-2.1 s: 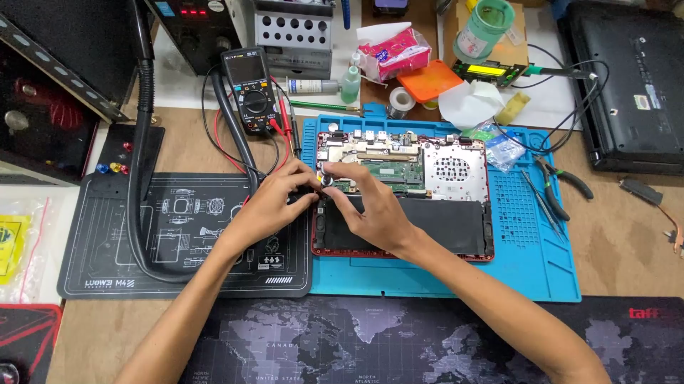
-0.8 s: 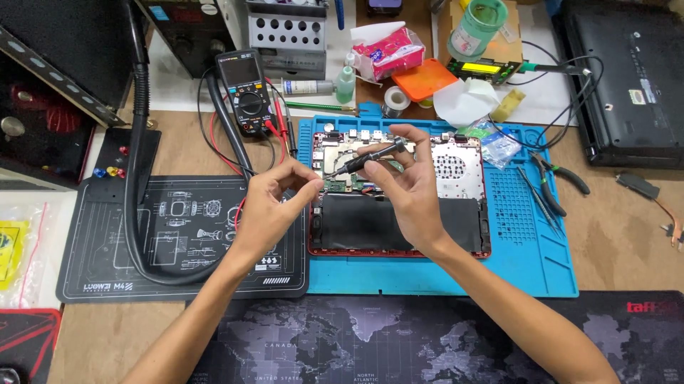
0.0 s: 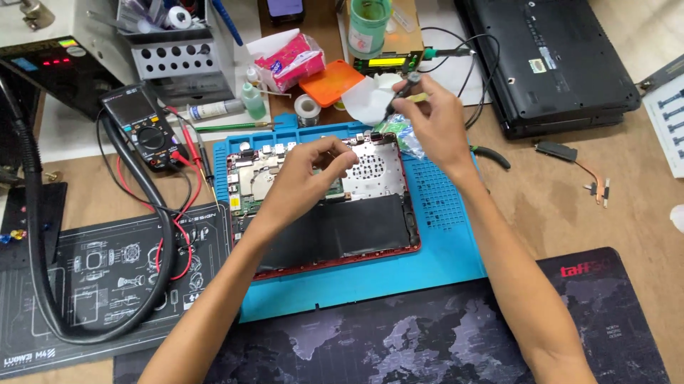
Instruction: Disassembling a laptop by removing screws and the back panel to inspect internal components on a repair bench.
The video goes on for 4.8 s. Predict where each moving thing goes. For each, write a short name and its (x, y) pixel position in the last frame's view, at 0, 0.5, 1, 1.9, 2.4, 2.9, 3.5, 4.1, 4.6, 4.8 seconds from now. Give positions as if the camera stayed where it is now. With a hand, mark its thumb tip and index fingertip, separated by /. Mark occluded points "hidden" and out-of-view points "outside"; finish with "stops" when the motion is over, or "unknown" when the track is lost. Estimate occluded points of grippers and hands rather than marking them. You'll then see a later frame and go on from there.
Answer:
black and silver precision screwdriver: (404, 93) (384, 97) (368, 104) stops
black laptop bottom cover: (550, 55) (550, 55) (550, 55) (550, 55) (550, 55) (550, 55) (550, 55) (577, 47) (629, 46) (564, 56)
black rectangular access panel: (579, 45) (579, 45) (579, 45) (579, 45) (579, 45) (579, 45) (579, 45) (601, 38) (664, 43) (605, 50)
left hand: (354, 154)/(359, 164) (335, 137)/(340, 145) (316, 125)/(323, 130) (298, 139)/(304, 133) (386, 177)/(395, 182) (543, 133)/(550, 128) (525, 102)/(506, 89) (561, 85)/(555, 75) (588, 118)/(553, 107) (532, 137)/(523, 105)
right hand: (397, 100)/(394, 86) (379, 101)/(375, 90) (366, 107)/(357, 100) (393, 120)/(386, 125) (424, 133)/(421, 146) (634, 81)/(615, 85) (638, 91)/(630, 88) (628, 86)/(616, 97) outside/(676, 23) (672, 29)/(620, 36)

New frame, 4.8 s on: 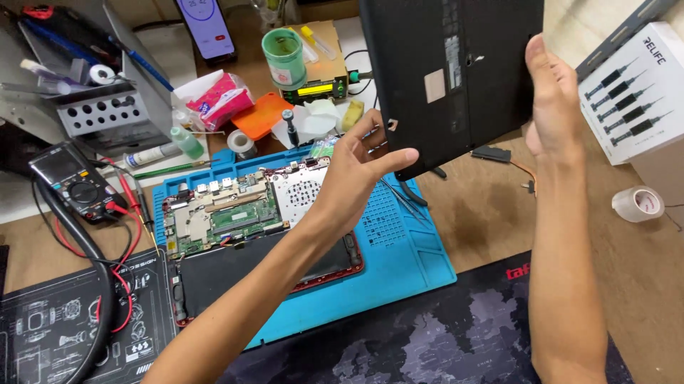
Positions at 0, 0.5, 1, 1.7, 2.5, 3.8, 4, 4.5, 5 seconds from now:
black laptop bottom cover: (454, 69) (354, 96) (304, 238) (247, 251) (255, 250) (251, 262) (255, 257) (296, 257) (267, 245)
black rectangular access panel: (495, 59) (402, 77) (317, 211) (240, 225) (239, 226) (230, 184) (367, 129) (435, 183) (397, 186)
left hand: (417, 153)/(409, 122) (342, 227)/(333, 208) (169, 199)/(226, 199) (184, 240)/(181, 213) (182, 224)/(190, 214) (157, 207)/(180, 215) (161, 202)/(186, 217) (208, 191)/(240, 214) (156, 196)/(200, 212)
right hand: (533, 37)/(499, 46) (443, 74)/(413, 106) (347, 179)/(368, 187) (304, 197)/(308, 192) (306, 197)/(307, 189) (299, 234)/(324, 162) (389, 210)/(411, 129) (437, 218)/(479, 172) (409, 199)/(429, 167)

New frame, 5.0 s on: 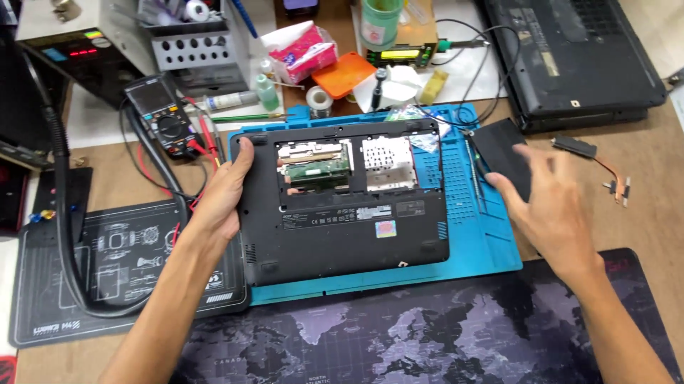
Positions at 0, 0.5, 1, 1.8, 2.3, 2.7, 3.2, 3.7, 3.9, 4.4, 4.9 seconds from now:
red laptop body with motherboard: (326, 179) (326, 179) (326, 179) (326, 179) (326, 179) (326, 179) (326, 179) (326, 179) (336, 180) (349, 195) (359, 188)
black laptop bottom cover: (339, 203) (364, 156) (359, 183) (340, 188) (347, 187) (348, 173) (350, 177) (337, 190) (338, 188) (364, 195) (371, 186)
black rectangular access panel: (504, 158) (538, 190) stops
left hand: (250, 137)/(282, 160) (145, 134)/(208, 135) (217, 177)/(239, 167) (244, 187)/(250, 162) (252, 192)/(252, 171) (247, 191)/(248, 171) (248, 192)/(244, 167) (248, 186)/(241, 166) (252, 184)/(250, 169) (242, 203)/(273, 148) (245, 142)/(274, 151)
right hand: (491, 178)/(515, 148) (448, 135)/(436, 118) (424, 161)/(417, 143) (416, 159)/(411, 142) (427, 165)/(429, 147) (440, 116)/(427, 99) (442, 113)/(443, 126) (412, 162)/(419, 166) (415, 160)/(421, 165) (411, 162)/(409, 167) (410, 161)/(410, 170)

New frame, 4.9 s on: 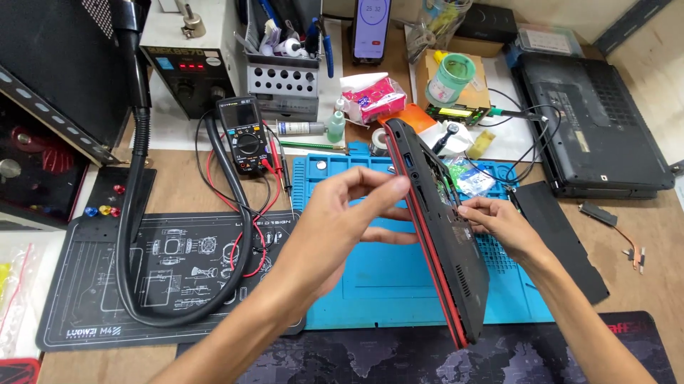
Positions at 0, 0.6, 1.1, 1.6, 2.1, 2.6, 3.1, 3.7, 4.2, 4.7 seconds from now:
red laptop body with motherboard: (436, 229) (401, 229) (438, 202) (430, 193) (440, 187) (443, 188) (424, 190) (501, 151) (422, 191) (409, 174)
black laptop bottom cover: (447, 229) (405, 231) (431, 212) (423, 206) (433, 201) (438, 201) (406, 202) (480, 165) (412, 204) (398, 184)
left hand: (404, 182)/(409, 190) (359, 181)/(351, 173) (322, 203)/(336, 171) (366, 188)/(370, 159) (433, 182)/(441, 158) (444, 184)/(443, 167) (510, 200)/(504, 183) (400, 140)/(378, 118) (406, 198)/(362, 161) (551, 183)/(494, 149)
right hand: (459, 209)/(457, 217) (474, 201)/(472, 196) (528, 200)/(517, 196) (502, 198)/(532, 168) (452, 183)/(456, 160) (491, 192)/(500, 170) (530, 202)/(529, 183) (556, 174)/(584, 135) (502, 209)/(524, 174) (449, 215)/(449, 189)

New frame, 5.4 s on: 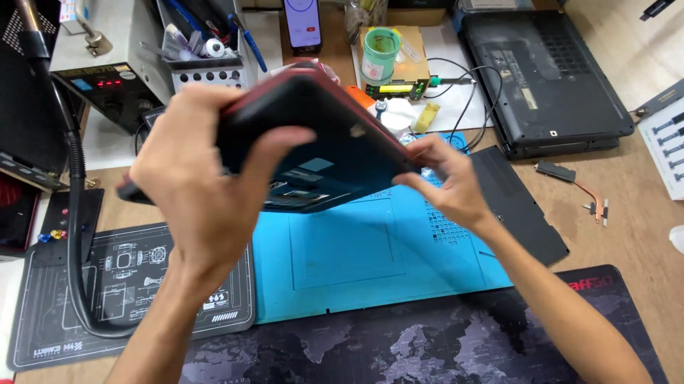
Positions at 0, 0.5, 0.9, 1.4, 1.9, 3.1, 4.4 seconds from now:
red laptop body with motherboard: (283, 144) (307, 180) (316, 179) (318, 179) (304, 170) (325, 219) (321, 217)
black laptop bottom cover: (291, 155) (307, 191) (321, 188) (323, 186) (308, 177) (326, 225) (321, 219)
left hand: (308, 126)/(248, 102) (202, 187)/(205, 165) (330, 179)/(297, 138) (378, 176)/(325, 163) (351, 156)/(298, 126) (300, 274)/(325, 282) (304, 283)/(324, 262)
right hand: (395, 181)/(403, 156) (386, 175)/(388, 145) (383, 178)/(390, 143) (424, 165)/(417, 155) (390, 191)/(389, 156) (308, 169)/(324, 167) (352, 132)/(357, 137)

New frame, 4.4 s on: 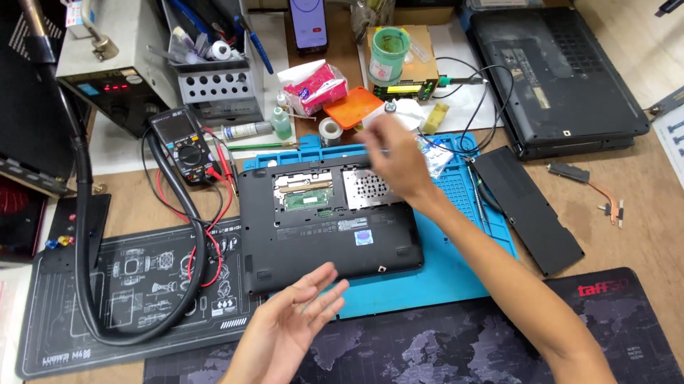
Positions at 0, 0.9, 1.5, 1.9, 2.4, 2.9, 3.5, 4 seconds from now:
black and silver precision screwdriver: (389, 110) (398, 127) (487, 158) (475, 171) (484, 169) (478, 186) (465, 198) (473, 188)
left hand: (314, 291)/(333, 269) outside (454, 265)/(432, 270) (430, 188)/(436, 184) (432, 193)/(430, 189) (419, 204)/(427, 201) (411, 208)/(419, 210) (377, 167)/(366, 147)
right hand: (359, 135)/(364, 140) (384, 132)/(389, 130) (468, 168)/(469, 153) (459, 182)/(463, 165) (468, 177)/(476, 162) (462, 195)/(473, 179) (448, 207)/(457, 193) (461, 198)/(471, 185)

